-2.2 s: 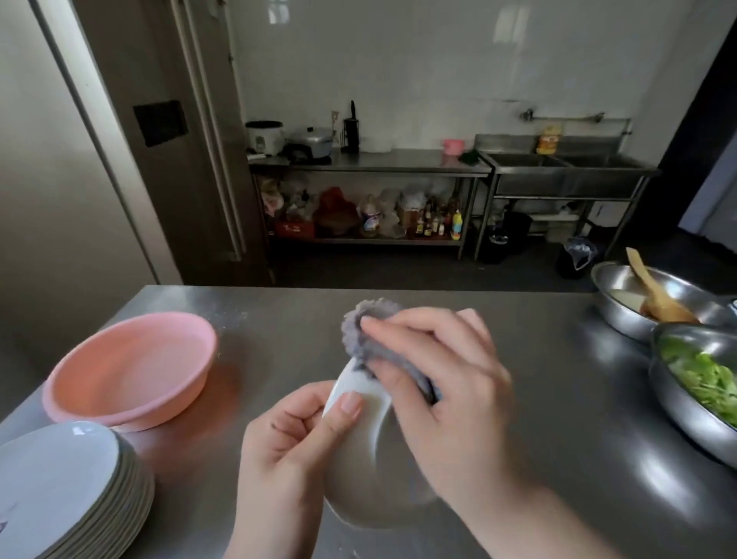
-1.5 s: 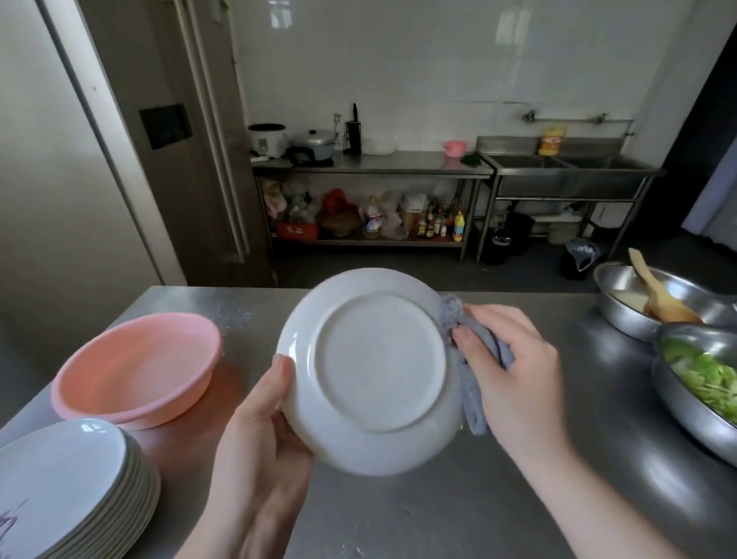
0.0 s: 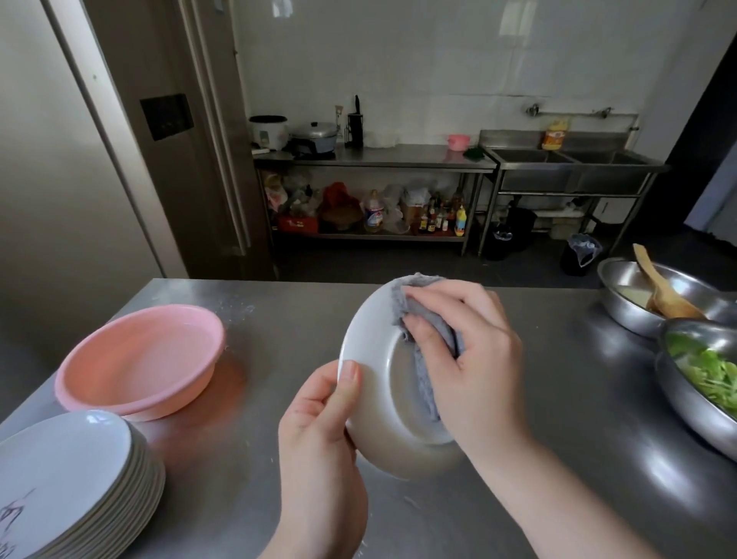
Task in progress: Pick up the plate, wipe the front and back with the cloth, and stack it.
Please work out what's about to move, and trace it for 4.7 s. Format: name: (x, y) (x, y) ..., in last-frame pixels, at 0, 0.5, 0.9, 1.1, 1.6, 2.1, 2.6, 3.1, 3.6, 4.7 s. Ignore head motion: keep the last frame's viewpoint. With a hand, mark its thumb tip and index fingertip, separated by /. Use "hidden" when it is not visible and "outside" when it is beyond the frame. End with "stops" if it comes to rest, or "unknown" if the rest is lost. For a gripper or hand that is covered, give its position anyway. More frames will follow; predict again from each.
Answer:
gray cloth: (423, 332) (413, 332) (435, 417) (364, 387) (461, 390) (478, 439) (480, 438) (483, 451) (388, 469) (57, 550)
white plate with black calligraphy: (405, 378) (411, 399) (378, 346) (394, 347) (371, 357) (389, 362) (391, 375) (389, 387) stops
white plate with black calligraphy: (48, 484) (48, 484) (48, 484) (48, 484) (48, 484) (48, 484) (48, 484) (48, 484) (48, 484) (184, 460)
left hand: (358, 367)/(381, 372) (358, 370)/(379, 374) (306, 343)/(325, 340) (315, 341)/(375, 356) (303, 353)/(317, 349) (381, 361)/(378, 371) (401, 402)/(405, 395) (398, 431)/(403, 430) (282, 458)/(283, 433) outside
right hand: (415, 314)/(406, 286) (402, 315)/(381, 296) (432, 404)/(426, 379) (369, 398)/(349, 382) (455, 368)/(445, 347) (470, 416)/(469, 405) (471, 417)/(470, 405) (470, 431)/(471, 414) (372, 466)/(362, 446) (63, 524)/(36, 511)

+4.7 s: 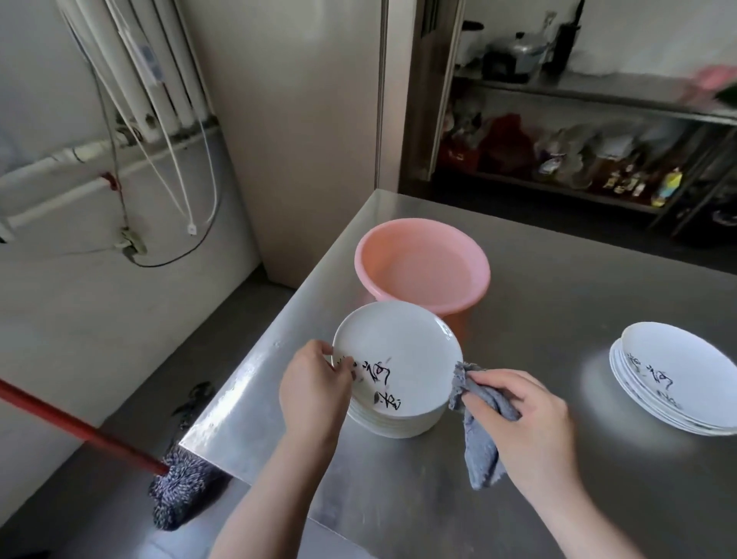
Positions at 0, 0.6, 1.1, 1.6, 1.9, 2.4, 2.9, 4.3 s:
gray cloth: (481, 422) (490, 425) (539, 430) outside outside outside (709, 505) (731, 499)
white plate with black calligraphy: (397, 358) (388, 349) (399, 325) (536, 419) (578, 497) (591, 533) (607, 542) (596, 542)
left hand: (344, 359)/(334, 353) (338, 331)/(334, 323) (365, 304)/(362, 294) (554, 400)/(555, 395) (627, 502)/(626, 495) (670, 542)/(666, 532) (661, 531)/(673, 505) (648, 497)/(644, 502)
right hand: (467, 400)/(466, 384) (476, 403)/(477, 381) (520, 404)/(527, 387) outside outside outside (720, 526)/(694, 491) outside/(728, 511)

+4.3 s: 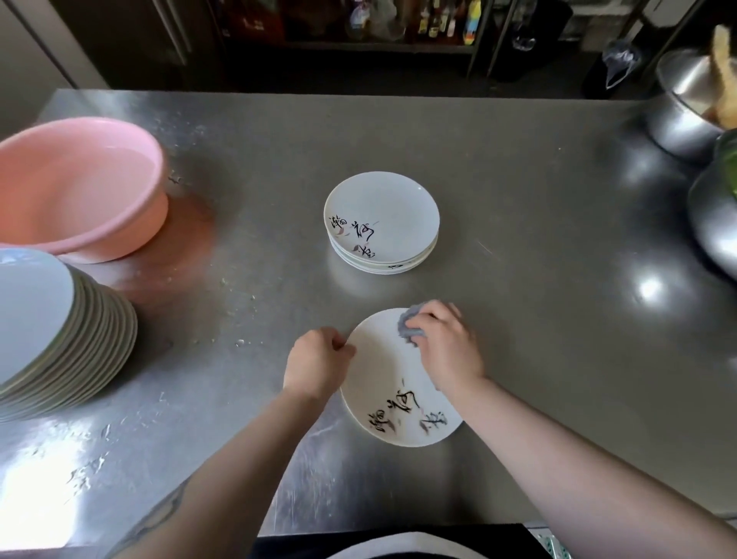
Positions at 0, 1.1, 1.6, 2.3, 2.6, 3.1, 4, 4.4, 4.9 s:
gray cloth: (411, 323) (419, 325) (421, 326) (405, 330) (441, 323) (419, 407) (498, 398) (492, 345) (491, 256)
white plate with black calligraphy: (405, 377) (427, 384) (427, 389) (410, 375) (405, 354) (401, 353) (397, 341) (412, 352) (439, 287)
left hand: (347, 351)/(343, 357) (360, 379)/(355, 386) (354, 383)/(356, 392) (374, 324)/(359, 336) (344, 338)/(343, 350) (340, 353)/(339, 364) (396, 374)/(394, 370) (365, 307)/(364, 330) (354, 251)/(376, 266)
right hand: (419, 346)/(407, 334) (425, 341)/(412, 331) (427, 346)/(412, 333) (412, 351)/(395, 345) (447, 340)/(431, 327) (419, 400)/(396, 392) (485, 377)/(487, 355) (475, 327)/(473, 302) (473, 254)/(474, 213)

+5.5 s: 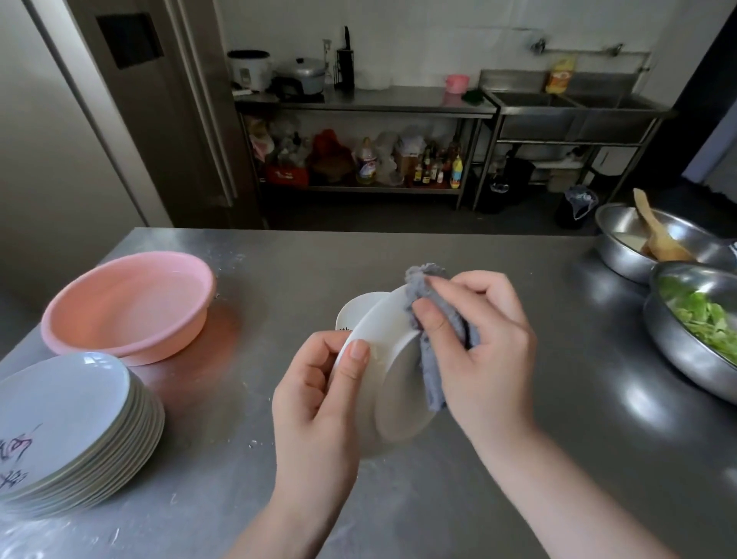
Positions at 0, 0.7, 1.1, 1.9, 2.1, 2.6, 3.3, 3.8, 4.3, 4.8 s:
gray cloth: (435, 326) (452, 338) (438, 357) (371, 391) (368, 381) (448, 306) (459, 373) (466, 363) (456, 372) (450, 379)
white plate with black calligraphy: (391, 371) (378, 370) (380, 367) (378, 354) (377, 345) (406, 371) (362, 305) (380, 310) (382, 328) (385, 328)
left hand: (359, 342)/(373, 359) (304, 329)/(320, 343) (310, 348)/(334, 345) (310, 342)/(357, 350) (303, 336)/(342, 346) (346, 335)/(358, 350) (349, 294)/(350, 310) (388, 317)/(387, 319) (400, 362)/(401, 356) (386, 362)/(391, 349)
right hand: (422, 302)/(422, 277) (441, 319)/(435, 298) (435, 359)/(432, 336) (357, 392)/(359, 382) (359, 388)/(352, 379) (433, 300)/(426, 291) (438, 364)/(440, 343) (448, 354)/(449, 336) (440, 361)/(440, 344) (434, 380)/(434, 368)

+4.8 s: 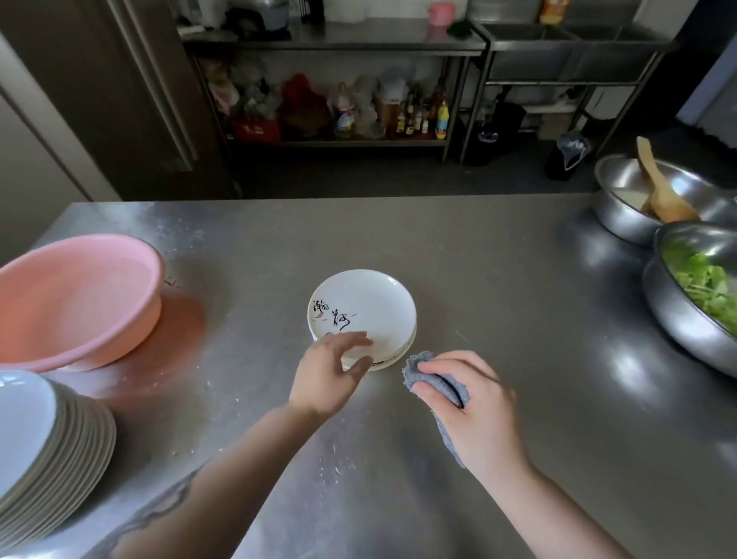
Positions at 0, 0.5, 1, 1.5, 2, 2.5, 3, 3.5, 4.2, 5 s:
gray cloth: (435, 386) (299, 440) (118, 482) (47, 478) (66, 483) (300, 481) (467, 500) (402, 447) (364, 515) (361, 420)
white plate with black calligraphy: (9, 438) (9, 438) (9, 438) (7, 450) outside (207, 419) (375, 482) (378, 483) (382, 472) (382, 471)
left hand: (365, 358)/(370, 341) (100, 518)/(106, 499) outside outside outside (98, 451)/(86, 423) (317, 508)/(307, 483) (313, 460)/(314, 448) (308, 463)/(318, 455) (313, 471)/(324, 457)
right hand: (417, 388)/(417, 373) (287, 463)/(282, 451) (109, 503)/(87, 497) (38, 484)/(13, 476) (57, 485)/(34, 481) (283, 470)/(279, 462) (444, 497)/(445, 485) (400, 438)/(391, 418) (391, 503)/(355, 516) (354, 429)/(354, 420)

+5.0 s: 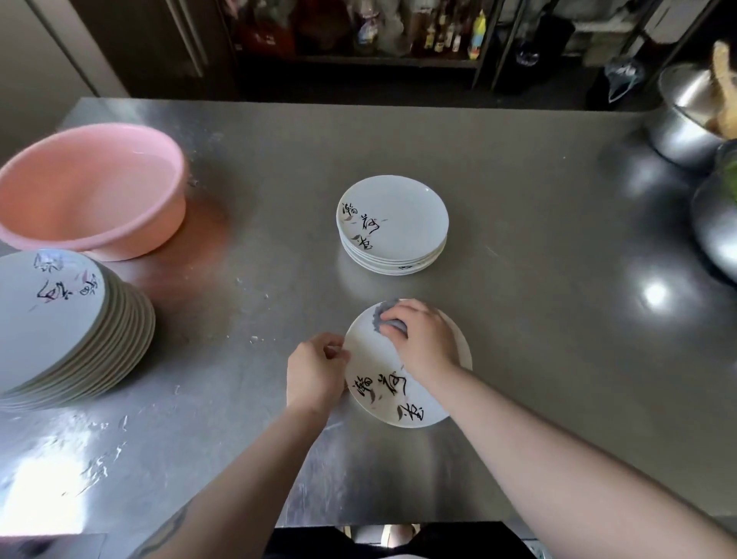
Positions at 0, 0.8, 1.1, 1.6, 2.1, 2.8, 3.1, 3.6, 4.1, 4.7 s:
gray cloth: (388, 317) (381, 360) (419, 321) (377, 380) (435, 329) (427, 380) (480, 367) (511, 366) (487, 349) (386, 335)
white plate with black calligraphy: (407, 363) (409, 362) (408, 362) (410, 362) (409, 359) (413, 352) (413, 351) (418, 336) (390, 360) (394, 367)
left hand: (342, 357)/(353, 346) (343, 358)/(352, 349) (339, 358)/(348, 351) (344, 356)/(351, 353) (342, 363)/(350, 358) (349, 358)/(350, 353) (411, 431)/(417, 394) (419, 378)/(422, 368) (342, 333)/(356, 342) (344, 346)/(364, 351)
right hand: (382, 323)/(381, 317) (383, 371)/(370, 366) (429, 331)/(413, 326) (385, 384)/(368, 382) (443, 340)/(426, 334) (417, 375)/(405, 361) (470, 357)/(464, 339) (497, 346)/(499, 329) (475, 332)/(477, 314) (382, 345)/(374, 322)

